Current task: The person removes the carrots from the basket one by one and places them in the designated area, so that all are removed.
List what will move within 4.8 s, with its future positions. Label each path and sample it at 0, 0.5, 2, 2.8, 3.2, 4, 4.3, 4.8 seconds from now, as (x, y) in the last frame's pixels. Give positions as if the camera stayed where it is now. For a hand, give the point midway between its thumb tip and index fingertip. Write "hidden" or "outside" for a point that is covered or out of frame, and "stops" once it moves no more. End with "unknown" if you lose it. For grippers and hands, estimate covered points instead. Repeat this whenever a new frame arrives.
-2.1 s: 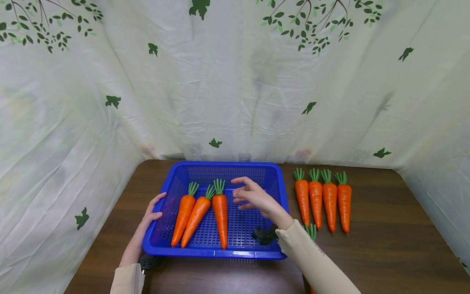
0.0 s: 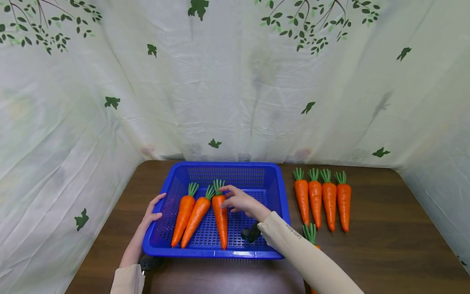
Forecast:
orange carrot with green top: (221, 215) (221, 215) (223, 212) (223, 203) (224, 197) (232, 194) (235, 193) (242, 195)
right hand: (212, 199) (211, 201) (212, 199) (213, 189) (215, 183) (222, 177) (226, 176) (232, 176)

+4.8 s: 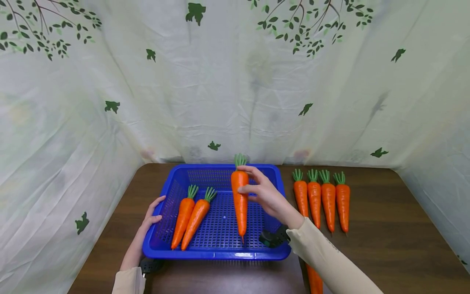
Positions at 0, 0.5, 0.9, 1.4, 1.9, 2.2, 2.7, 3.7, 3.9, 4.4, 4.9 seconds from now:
orange carrot with green top: (240, 196) (246, 197) (249, 198) (258, 201) (273, 206) (282, 208) (287, 211) (298, 216) (302, 217) (310, 219) (315, 226)
right hand: (231, 178) (237, 178) (241, 178) (249, 182) (264, 185) (273, 187) (279, 191) (291, 194) (294, 195) (302, 199) (308, 204)

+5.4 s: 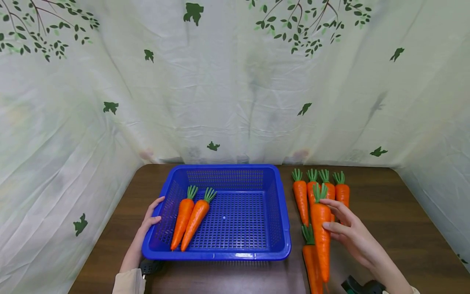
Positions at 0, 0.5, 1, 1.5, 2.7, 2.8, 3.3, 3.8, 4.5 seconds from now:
orange carrot with green top: (322, 232) (331, 240) (335, 244) (338, 249) (339, 263) (337, 264) (335, 268) stops
right hand: (314, 210) (322, 217) (327, 222) (329, 226) (329, 245) (329, 247) (325, 253) (322, 256) (320, 256)

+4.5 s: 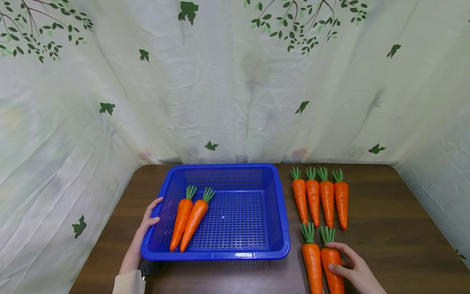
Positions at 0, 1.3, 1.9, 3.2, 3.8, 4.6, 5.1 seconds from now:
right hand: (319, 254) (321, 252) (321, 251) (321, 251) (320, 250) (325, 247) (321, 232)

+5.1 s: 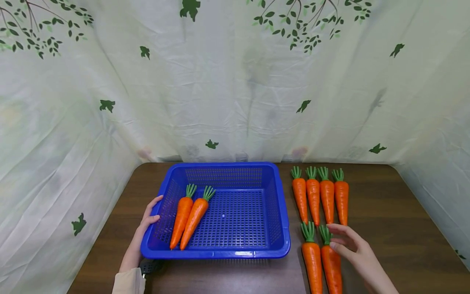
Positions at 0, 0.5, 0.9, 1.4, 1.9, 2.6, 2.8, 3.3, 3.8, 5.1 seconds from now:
right hand: (321, 232) (299, 220) (274, 211) (239, 204) (218, 198) (204, 197) (202, 198) (196, 204) (195, 205) (196, 197)

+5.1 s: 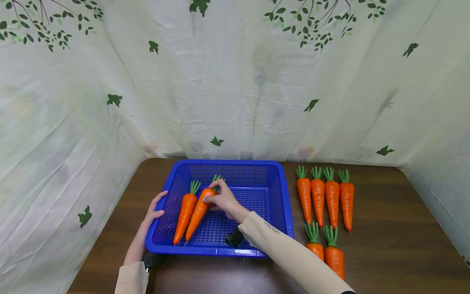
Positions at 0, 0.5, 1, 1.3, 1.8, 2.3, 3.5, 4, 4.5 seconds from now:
orange carrot with green top: (203, 207) (205, 202) (211, 199) (219, 199) (235, 200) (249, 204) (285, 216) (302, 222) (317, 230)
right hand: (200, 194) (201, 187) (205, 183) (212, 181) (227, 180) (240, 182) (276, 192) (292, 198) (307, 205)

